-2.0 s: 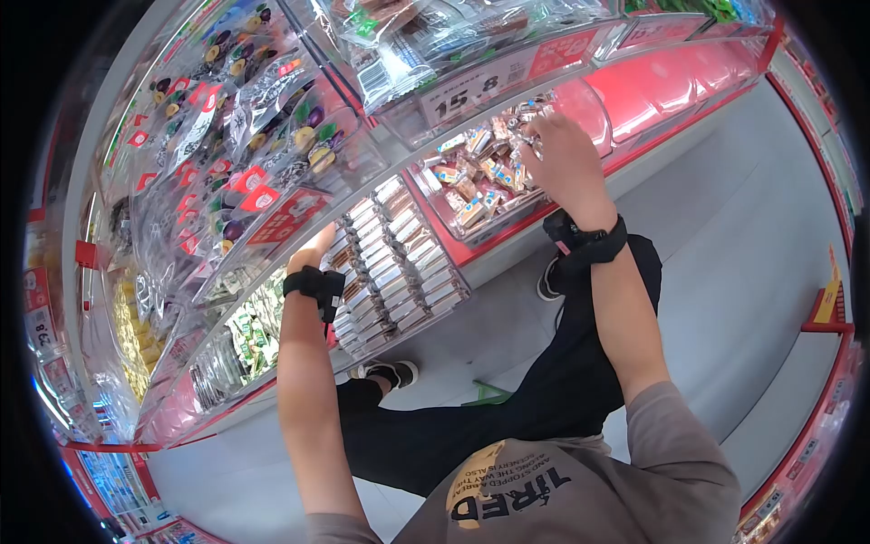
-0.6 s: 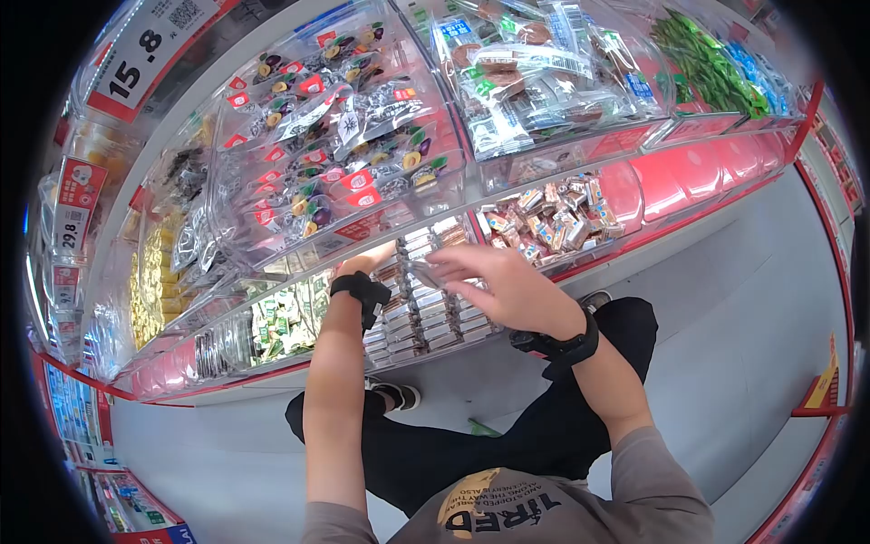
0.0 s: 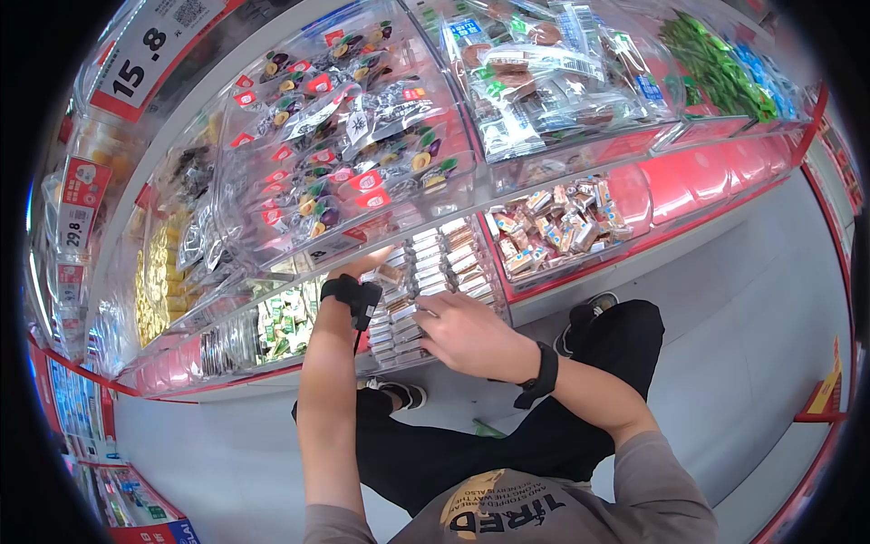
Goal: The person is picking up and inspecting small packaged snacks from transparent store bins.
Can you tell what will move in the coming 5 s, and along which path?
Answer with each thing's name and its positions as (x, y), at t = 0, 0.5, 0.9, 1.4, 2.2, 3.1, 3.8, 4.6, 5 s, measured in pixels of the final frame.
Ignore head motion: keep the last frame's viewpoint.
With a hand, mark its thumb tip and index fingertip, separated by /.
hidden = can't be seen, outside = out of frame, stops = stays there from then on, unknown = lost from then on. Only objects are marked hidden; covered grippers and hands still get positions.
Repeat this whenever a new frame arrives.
left hand: (387, 246)/(389, 242) (396, 258)/(395, 259) (392, 267)/(390, 265) (398, 265)/(400, 264) (412, 240)/(401, 235) (364, 214)/(361, 212) (366, 212)/(367, 211) (376, 210)/(371, 214) (377, 210)/(373, 210)
right hand: (426, 344)/(424, 320) (387, 352)/(396, 312) (385, 345)/(399, 291) (391, 345)/(399, 292) (397, 301)/(407, 264) (395, 312)/(394, 279) (397, 316)/(397, 285) (396, 320)/(396, 294) (398, 322)/(397, 297)

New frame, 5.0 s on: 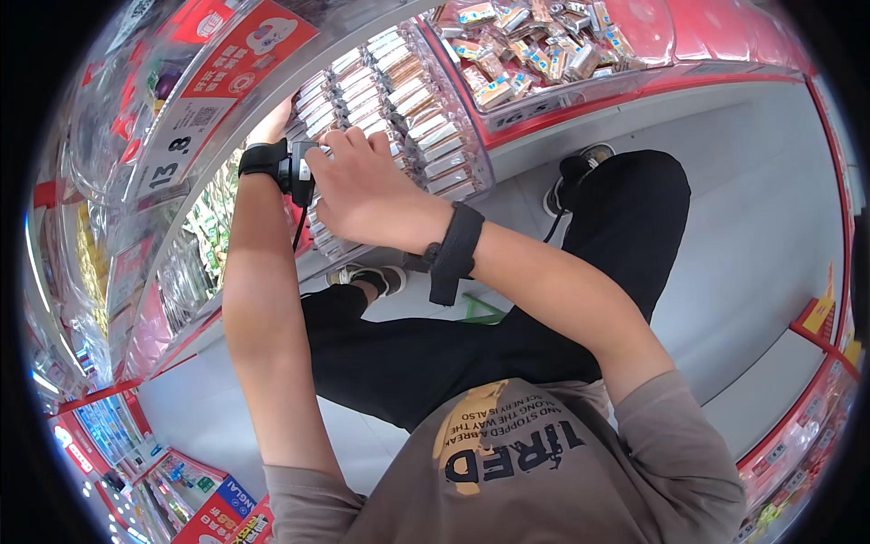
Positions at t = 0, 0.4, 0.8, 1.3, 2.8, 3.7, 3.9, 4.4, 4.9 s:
small brown wrapped snack bar: hidden hidden hidden hidden (578, 47) (296, 209) (297, 202) (297, 201) (308, 253)
left hand: (296, 73)/(294, 75) (284, 79)/(292, 85) (283, 88)/(295, 93) (284, 102)/(303, 102) (260, 229)/(261, 221) (288, 222)/(281, 194) (290, 221)/(277, 194) (300, 221)/(283, 198) (198, 287)/(213, 267)
right hand: (330, 201)/(323, 168) (334, 193)/(326, 163) (344, 188)/(340, 165) (346, 187)/(344, 168) (569, 61)/(577, 47) (308, 224)/(283, 178) (309, 215)/(290, 163) (306, 226)/(302, 191) (313, 261)/(307, 243)

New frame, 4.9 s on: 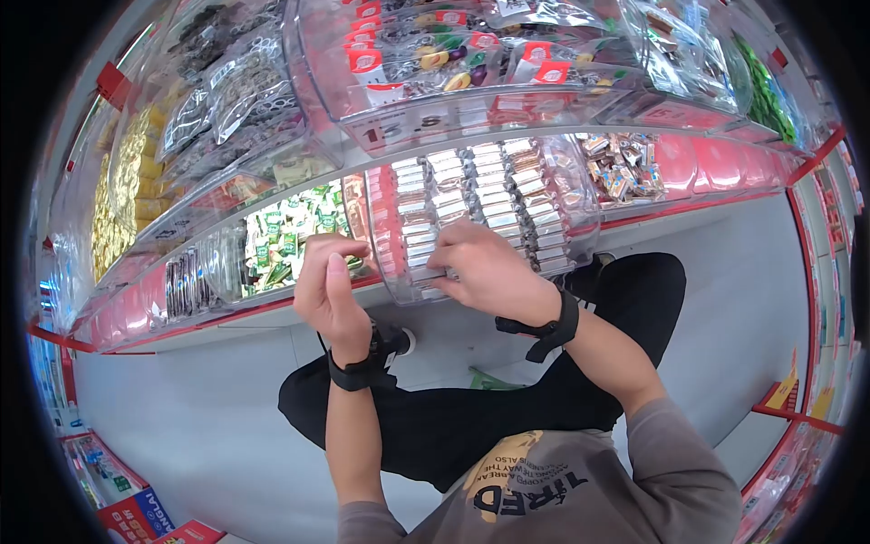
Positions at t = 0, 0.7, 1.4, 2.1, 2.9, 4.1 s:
small brown wrapped snack bar: hidden hidden hidden (620, 159) (431, 246) (424, 275)
left hand: (340, 261)/(360, 249) (426, 301)/(428, 274) (448, 306)/(436, 287) (455, 303)/(440, 279) (447, 317)/(436, 290) (429, 317)/(432, 286)
right hand: (440, 284)/(439, 267) (449, 277)/(444, 274) (621, 167)/(624, 152) (611, 161)/(623, 150) (442, 249)/(433, 231) (436, 274)/(423, 267)

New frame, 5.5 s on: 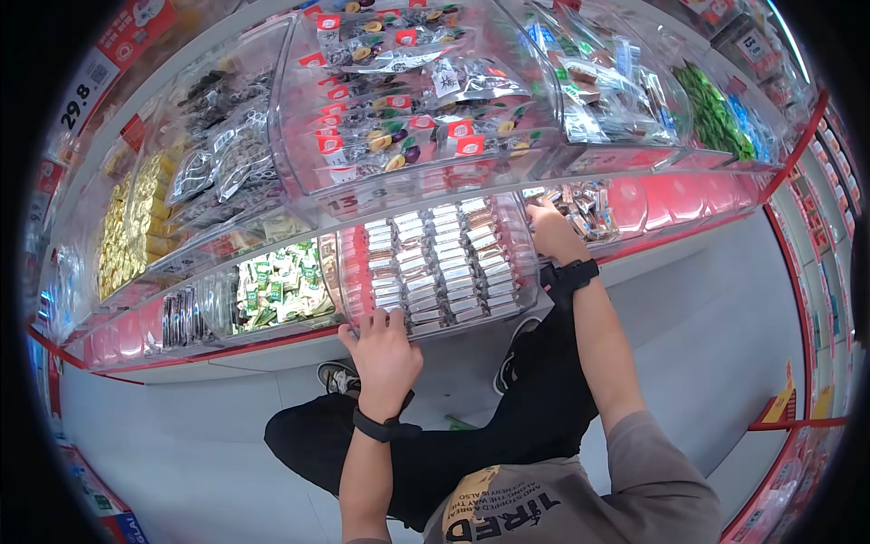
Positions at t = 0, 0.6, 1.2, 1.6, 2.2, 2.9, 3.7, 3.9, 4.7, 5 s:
small brown wrapped snack bar: hidden (544, 219) (420, 278) (412, 277) (383, 294) (383, 298) hidden hidden hidden hidden
left hand: (401, 339)/(397, 318) (401, 343)/(396, 319) (403, 341)/(396, 320) (402, 339)/(398, 321) (405, 342)/(398, 316) (415, 351)/(391, 305) (416, 344)/(396, 313) stops
right hand: (532, 230)/(528, 220) (559, 212)/(557, 208) (432, 285)/(424, 263) (422, 295)/(414, 272) (389, 300)/(383, 288) (391, 315)/(382, 296) (566, 206)/(561, 206) (536, 202)/(554, 202) (534, 214)/(537, 193) (539, 204)/(546, 189)

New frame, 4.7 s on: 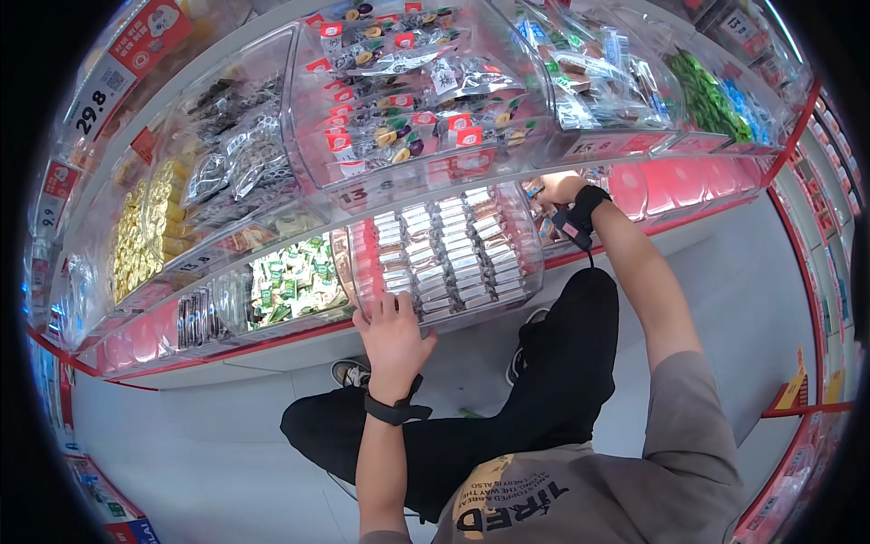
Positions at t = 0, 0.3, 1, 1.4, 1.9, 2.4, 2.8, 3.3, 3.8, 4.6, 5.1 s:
small brown wrapped snack bar: (534, 189) (539, 185) (508, 242) (400, 265) (395, 270) (391, 275) (387, 261) (386, 259) (396, 277) (393, 265) (387, 266)
left hand: (429, 329)/(406, 303) (429, 328)/(405, 302) (428, 329)/(406, 303) (428, 330)/(406, 304) (429, 328)/(402, 293) (432, 330)/(401, 288) (432, 329)/(403, 289) (431, 329)/(403, 290) (432, 328)/(401, 285) (433, 330)/(394, 275) (432, 329)/(403, 288)
right hand: (537, 204)/(539, 184) (542, 195)/(548, 180) (521, 255)/(512, 225) (409, 271)/(401, 257) (404, 284)/(394, 280) (406, 279)/(383, 270) (401, 273)/(379, 241) (386, 269)/(376, 251) (394, 274)/(400, 276) (388, 262)/(399, 272) (393, 271)/(391, 256)

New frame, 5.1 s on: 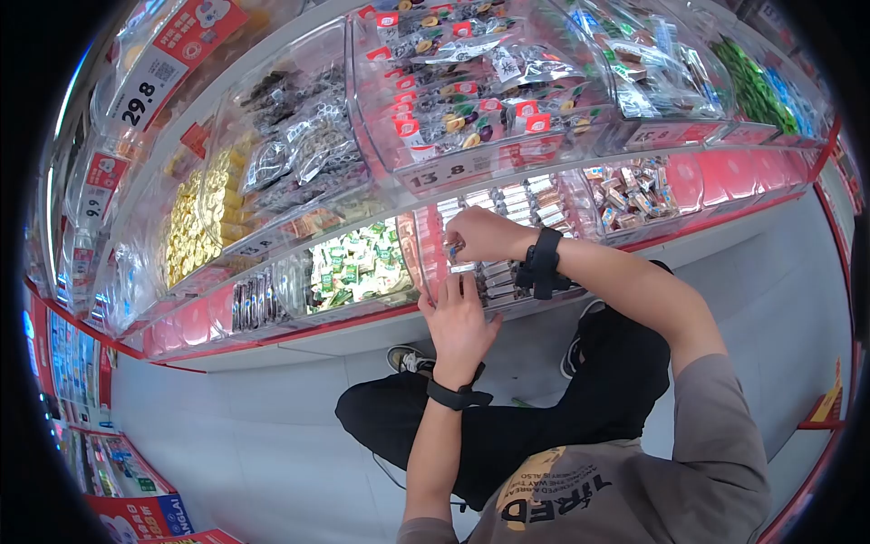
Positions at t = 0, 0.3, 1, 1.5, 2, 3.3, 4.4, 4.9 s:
small brown wrapped snack bar: hidden hidden hidden hidden hidden (612, 184) (497, 241) (466, 237)
left hand: (496, 315)/(469, 273) (495, 314)/(468, 274) (495, 315)/(468, 271) (498, 316)/(470, 270) (504, 314)/(477, 274) (501, 264)/(470, 265) (497, 269)/(471, 261) (496, 269)/(470, 255)
right hand: (459, 256)/(457, 241) (462, 265)/(457, 256) (462, 265)/(457, 256) (466, 263)/(457, 261) (469, 268)/(464, 266) (612, 204)/(616, 194) (499, 259)/(488, 230) (469, 244)/(464, 228)

